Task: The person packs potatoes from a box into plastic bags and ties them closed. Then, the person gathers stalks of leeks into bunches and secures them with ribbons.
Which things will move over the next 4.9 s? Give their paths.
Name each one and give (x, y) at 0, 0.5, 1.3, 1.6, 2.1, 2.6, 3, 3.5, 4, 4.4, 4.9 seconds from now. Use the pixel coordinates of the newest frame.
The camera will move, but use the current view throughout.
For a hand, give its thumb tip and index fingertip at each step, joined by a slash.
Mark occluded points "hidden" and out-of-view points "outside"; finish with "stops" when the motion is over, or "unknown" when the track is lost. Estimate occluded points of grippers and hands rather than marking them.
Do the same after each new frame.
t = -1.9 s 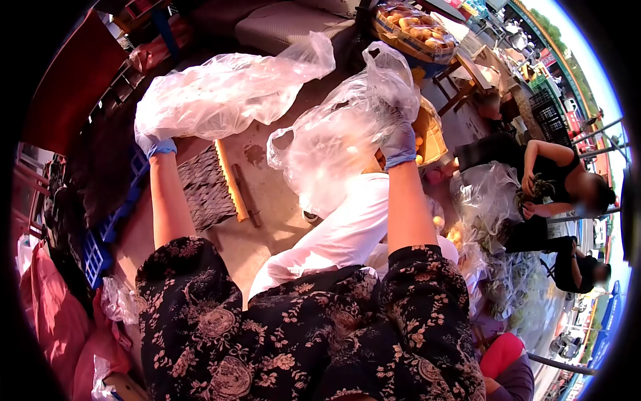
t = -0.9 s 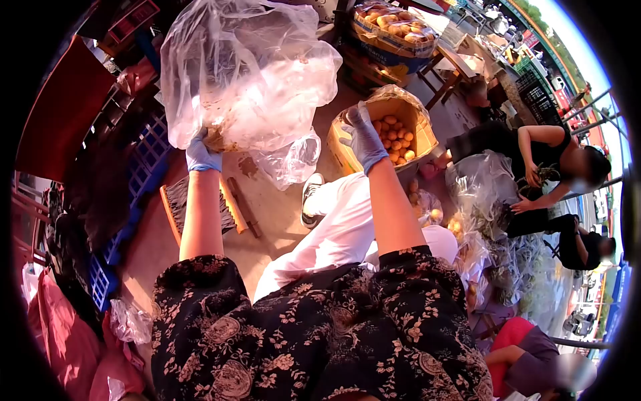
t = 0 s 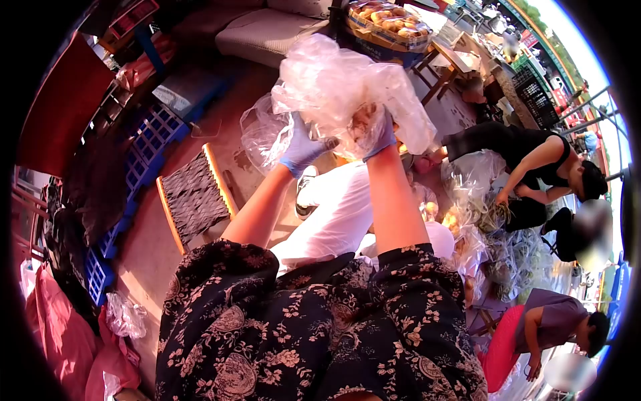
large clear plastic bag: (346, 90) (344, 88) (433, 180) (430, 180) (437, 191) (471, 257) (485, 280) (489, 274) (472, 210) (434, 205) (417, 151)
left hand: (338, 137)/(314, 106) (329, 101)/(325, 82) (414, 175)/(423, 168) (437, 169)/(441, 165) (418, 171)/(424, 167) (466, 259)/(476, 228) (460, 285)/(498, 280) (485, 268)/(490, 251) (468, 208)/(473, 197) (423, 199)/(426, 190) (411, 166)/(404, 143)
right hand: (364, 95)/(345, 87) (341, 133)/(345, 111) (447, 183)/(453, 174) (424, 189)/(433, 178) (432, 216)/(457, 207) (460, 273)/(466, 263) (482, 281)/(479, 273) (491, 292)/(490, 282) (477, 269)/(477, 260) (415, 227)/(455, 215) (401, 181)/(428, 159)

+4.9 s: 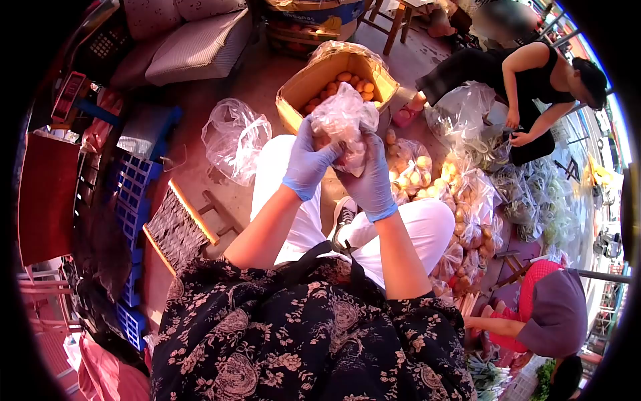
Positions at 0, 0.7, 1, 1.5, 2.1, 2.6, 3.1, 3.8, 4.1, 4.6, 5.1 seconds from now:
left hand: (341, 145)/(325, 119) (360, 151)/(364, 127) (436, 188)/(446, 176) (429, 159)/(439, 157) (433, 103)/(440, 109) (431, 121)/(435, 126) (498, 133)/(494, 145) (513, 199)/(508, 211) (518, 266)/(512, 273) (479, 400)/outside (533, 369)/(526, 373)
right hand: (336, 167)/(362, 127) (418, 190)/(415, 179) (480, 235)/(482, 228) (464, 186)/(459, 182) (449, 120)/(446, 116) (452, 133)/(449, 130) (469, 156)/(464, 152) (501, 221)/(496, 213) (494, 283)/(489, 274) outside (505, 400)/(510, 395)

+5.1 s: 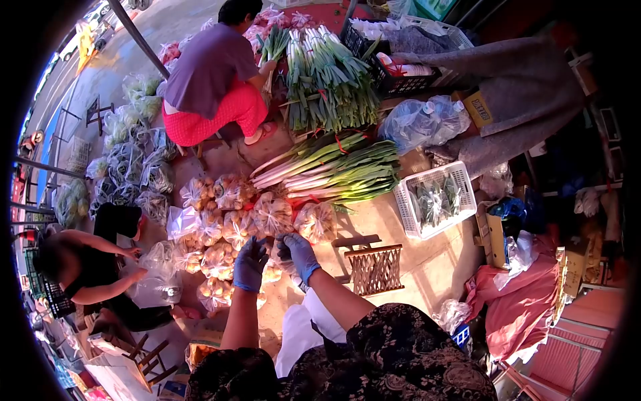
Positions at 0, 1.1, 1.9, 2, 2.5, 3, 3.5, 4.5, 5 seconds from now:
bunch of leeks: hidden hidden hidden hidden hidden hidden hidden (358, 195) (353, 169)
left hand: (248, 245)/(254, 237) (299, 203)/(301, 198) (323, 226)/(326, 223) (316, 223)/(318, 219) (298, 216)/(298, 209) (306, 250)/(303, 243) (310, 215)/(312, 205) (314, 202)/(316, 198) (305, 228)/(305, 222)
right hand: (286, 237)/(279, 238) (315, 188)/(311, 193) (337, 228)/(335, 233) (331, 218)/(328, 222) (314, 181)/(310, 184) (302, 214)/(299, 218) (335, 178)/(332, 181) (343, 198)/(340, 192) (344, 183)/(339, 178)

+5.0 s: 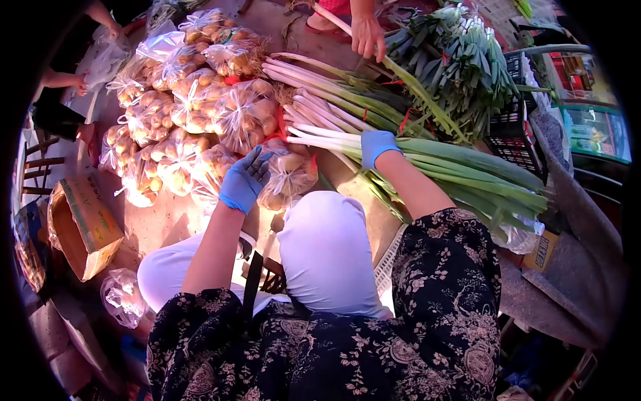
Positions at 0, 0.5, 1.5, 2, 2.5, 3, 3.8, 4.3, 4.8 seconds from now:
bunch of leeks: (401, 152) (395, 164) (174, 170) (218, 121) (213, 109) (225, 105) (220, 112) (190, 104) (150, 124)
pair of leek stalks: hidden hidden hidden (349, 114) (394, 158) (353, 161) (339, 170) (339, 170) hidden
thick leek stalk: hidden hidden hidden hidden hidden (360, 134) (368, 140) (463, 130) (188, 134)
left hand: (248, 158)/(259, 149) (210, 207)/(190, 187) (238, 217)/(207, 202) (248, 160)/(240, 143) (250, 140)/(245, 123) (253, 130)/(249, 116) (243, 133)/(240, 120) (203, 110)/(216, 107) (165, 132)/(180, 117)
right hand: (369, 156)/(371, 143) (353, 162)/(355, 141) (169, 244)/(175, 181) (316, 127)/(320, 107) (402, 150)/(391, 146) (341, 149)/(332, 157) (355, 138)/(361, 130) (471, 110)/(459, 109) (176, 132)/(174, 121)

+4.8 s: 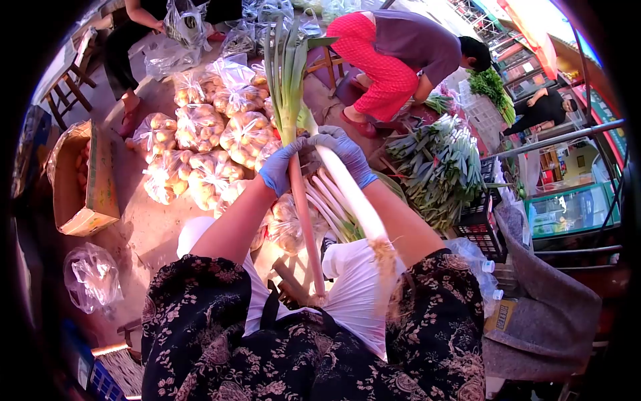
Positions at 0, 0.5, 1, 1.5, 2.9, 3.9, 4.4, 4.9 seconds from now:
bunch of leeks: (287, 125) (272, 129) (280, 118) (308, 132) (294, 133) (289, 131) (329, 120) (320, 124)
thick leek stalk: (322, 150) (298, 143) (296, 118) (316, 135) (303, 139) hidden hidden hidden
left hand: (303, 139)/(311, 137) (292, 138)/(295, 136) (280, 117)/(298, 111) (323, 143)/(318, 129) (313, 147)/(308, 134) (303, 159)/(300, 148) (326, 163)/(308, 137) (326, 169)/(311, 129)
right hand: (321, 143)/(317, 136) (305, 162)/(302, 146) (302, 213)/(299, 208) (380, 191)/(379, 191) (389, 223)/(389, 216) (306, 146)/(312, 124) (329, 116)/(350, 110) (313, 138)/(326, 120)

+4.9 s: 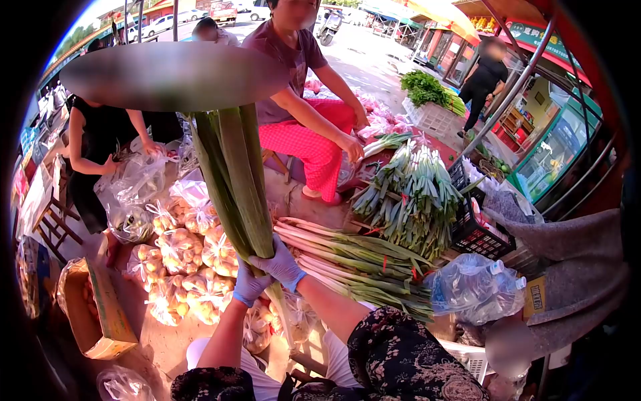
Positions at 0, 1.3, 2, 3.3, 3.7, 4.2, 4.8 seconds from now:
bunch of leeks: (255, 241) (258, 245) (255, 265) (267, 261) (284, 302) (287, 346) (277, 343)
left hand: (276, 275)/(253, 245) (278, 269)/(267, 250) (255, 260)/(257, 245) (279, 283)/(277, 266) (295, 330)/(291, 306) (301, 361)/(281, 324) (301, 343)/(279, 323)
right hand: (251, 258)/(259, 235) (247, 254)/(258, 226) (256, 270)/(250, 256) (264, 262)/(258, 245) (278, 320)/(279, 284) (289, 373)/(282, 329) (274, 365)/(272, 331)

